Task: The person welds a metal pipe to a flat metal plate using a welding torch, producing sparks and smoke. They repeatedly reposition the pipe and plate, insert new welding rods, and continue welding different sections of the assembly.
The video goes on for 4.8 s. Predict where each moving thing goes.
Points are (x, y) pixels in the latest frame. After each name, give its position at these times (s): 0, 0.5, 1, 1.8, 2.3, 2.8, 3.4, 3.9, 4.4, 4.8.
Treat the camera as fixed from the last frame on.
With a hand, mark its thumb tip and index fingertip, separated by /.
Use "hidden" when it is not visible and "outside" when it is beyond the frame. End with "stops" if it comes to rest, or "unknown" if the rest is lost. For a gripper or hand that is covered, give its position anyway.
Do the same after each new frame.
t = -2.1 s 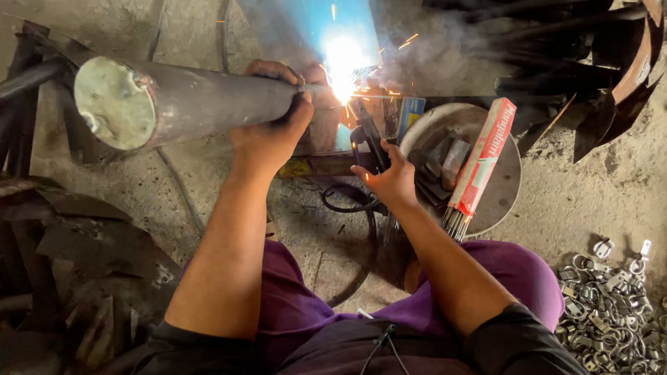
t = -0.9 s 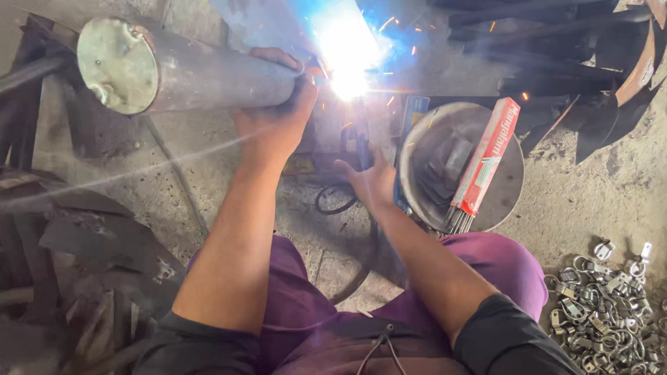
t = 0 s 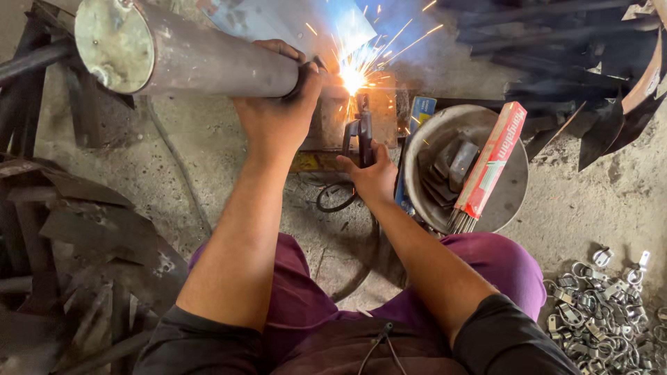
metal pipe with flat plate attached: (250, 70) (250, 70) (250, 71) (252, 71) (258, 73) (348, 120) (383, 177) (386, 191) (394, 194) (400, 194)
black welding electrode holder with cable: (364, 135) (361, 137) (361, 137) (360, 140) (384, 126) (439, 110) (461, 126) (463, 134) (448, 132) (425, 124)
short welding rod stub: hidden hidden hidden hidden hidden (419, 50) (431, 73) (427, 85) hidden hidden
left hand: (312, 67)/(292, 60) (313, 67)/(294, 62) (313, 66)/(293, 59) (316, 68)/(292, 55) (317, 71)/(297, 59) (361, 121)/(365, 119) (380, 212)/(393, 198) (387, 239)/(398, 240) (404, 248)/(403, 250) (423, 256)/(423, 259)
right hand: (337, 158)/(370, 146) (331, 151)/(364, 138) (333, 155)/(361, 149) (329, 152)/(362, 137) (361, 128)/(395, 117) (457, 122)/(443, 114) (484, 141)/(468, 126) (451, 163)/(476, 134) (438, 160)/(461, 124) (421, 156)/(433, 117)

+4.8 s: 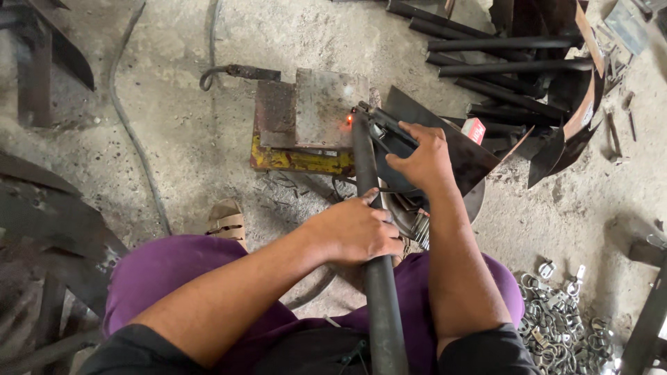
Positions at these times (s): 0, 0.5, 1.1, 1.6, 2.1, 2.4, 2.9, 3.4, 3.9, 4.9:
metal pipe with flat plate attached: (368, 193) (367, 189) (368, 194) (369, 199) (368, 194) (368, 192) (369, 193) (373, 186) (325, 69) (346, 137)
black welding electrode holder with cable: (394, 130) (392, 129) (395, 130) (397, 131) (399, 133) (399, 134) (400, 134) (431, 109) (511, 162) (418, 203)
short welding rod stub: hidden hidden hidden hidden hidden (366, 113) (414, 111) (474, 108) (549, 105) (415, 158)
left hand: (386, 254)/(387, 257) (387, 255)/(383, 256) (389, 252)/(390, 253) (386, 254)/(386, 253) (383, 253)/(382, 255) (382, 253)/(380, 255) (382, 253)/(382, 255) (382, 238)/(397, 227) (338, 39)/(316, 37) (342, 128)/(363, 96)
right hand: (389, 161)/(402, 125) (390, 159)/(402, 123) (391, 156)/(404, 123) (391, 152)/(399, 122) (389, 156)/(403, 124) (389, 155)/(402, 121) (388, 155)/(404, 123) (431, 127)/(443, 100) (534, 176)/(502, 155) (399, 224)/(406, 201)

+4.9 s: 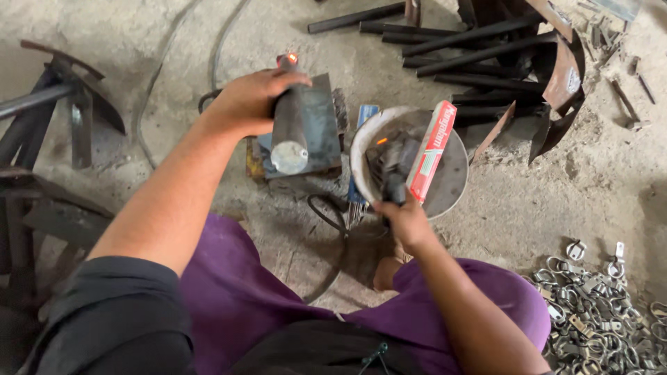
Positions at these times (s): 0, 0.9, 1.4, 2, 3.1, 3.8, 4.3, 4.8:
black welding electrode holder with cable: (395, 182) (366, 184) (379, 197) (347, 214) (350, 214) (367, 189) (366, 190) (371, 193)
long welding rod: hidden hidden hidden hidden (299, 249) (283, 235) (268, 222) (269, 232)
left hand: (298, 115)/(310, 84) (323, 229)/(319, 228) (351, 228)/(344, 224) (362, 227)/(360, 221) (271, 252)/(276, 246) (258, 198)/(256, 192) (295, 209)/(293, 201) (297, 219)/(298, 212)
right hand: (379, 203)/(386, 183) (358, 198)/(381, 172) (365, 209)/(368, 210) (338, 235)/(342, 227) (344, 226)/(336, 212) (353, 205)/(356, 190) (354, 208)/(370, 184) (360, 211)/(370, 188)

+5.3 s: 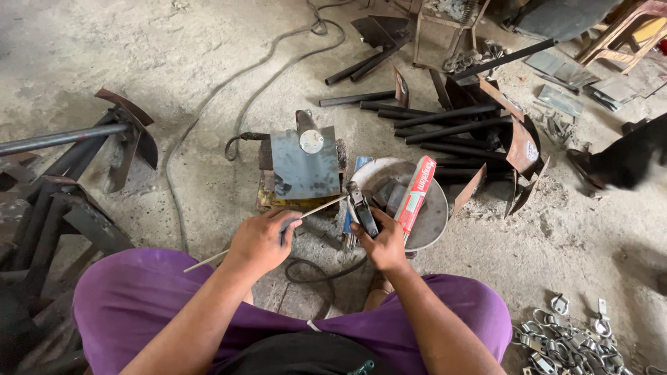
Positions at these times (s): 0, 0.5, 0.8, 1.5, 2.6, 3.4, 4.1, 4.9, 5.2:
metal pipe with flat plate attached: (307, 142) (307, 142) (307, 142) (307, 142) (305, 142) (262, 150) (248, 142) (239, 135) (241, 134)
black welding electrode holder with cable: (364, 214) (366, 209) (367, 210) (362, 223) (428, 211) (410, 206) (386, 194) stops
long welding rod: (268, 232) (268, 229) (272, 228) (290, 177) (369, 202) (364, 161) (341, 157) (345, 166) (347, 169)
left hand: (295, 223)/(297, 218) (296, 221)/(299, 215) (299, 219)/(300, 215) (280, 176)/(272, 172) (315, 139)/(322, 128) (274, 154)/(264, 145) (267, 149)/(255, 140) stops
right hand: (353, 226)/(365, 210) (354, 224)/(367, 208) (355, 225)/(364, 212) (362, 220)/(356, 220) (416, 214)/(425, 225) (385, 218)/(416, 191) (365, 208)/(395, 182) (368, 214)/(398, 184) (370, 215)/(396, 183)

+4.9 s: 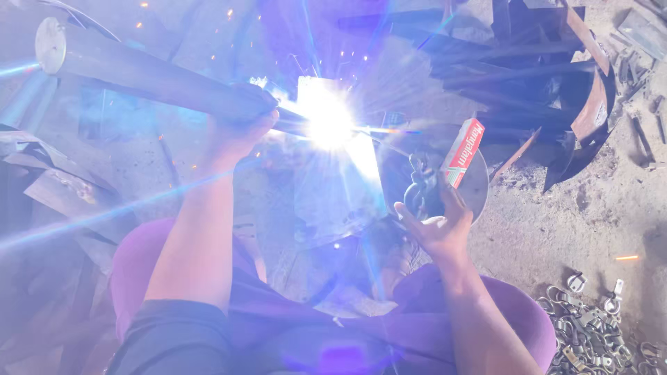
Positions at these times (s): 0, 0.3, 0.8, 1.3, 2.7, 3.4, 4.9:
black welding electrode holder with cable: (424, 190) (428, 190) (430, 195) (429, 196) (425, 200) (424, 200) (438, 198)
long welding rod: (375, 141) (378, 147) (378, 151) (375, 152) (372, 160) (374, 162) (387, 157)
right hand: (399, 205)/(440, 171) (401, 208)/(440, 172) (406, 212)/(431, 173) (409, 214)/(429, 176) (405, 218)/(424, 181) (400, 219)/(425, 182) (421, 216)/(442, 177)

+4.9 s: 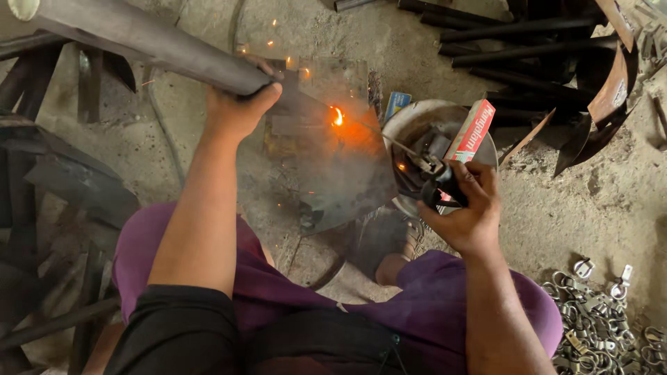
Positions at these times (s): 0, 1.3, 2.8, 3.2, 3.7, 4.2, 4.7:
metal pipe with flat plate attached: (240, 78) (236, 80) (598, 7) (604, 33) hidden hidden hidden
black welding electrode holder with cable: (443, 183) (451, 178) (606, 248) (595, 227) (514, 168) (421, 141) (418, 132)
long welding rod: (391, 141) hidden outside outside (583, 72) (465, 66) (377, 62)
left hand: (278, 87)/(265, 72) (274, 88)/(260, 74) outside (396, 85)/(383, 49) (107, 154)/(82, 154) (221, 316)/(213, 315) (177, 264)/(168, 274)
right hand: (425, 202)/(448, 162) (425, 191)/(452, 160) (639, 243)/(623, 245) (626, 219)/(610, 223) (559, 160)/(532, 156) (442, 109)/(423, 104) (423, 106)/(412, 112)

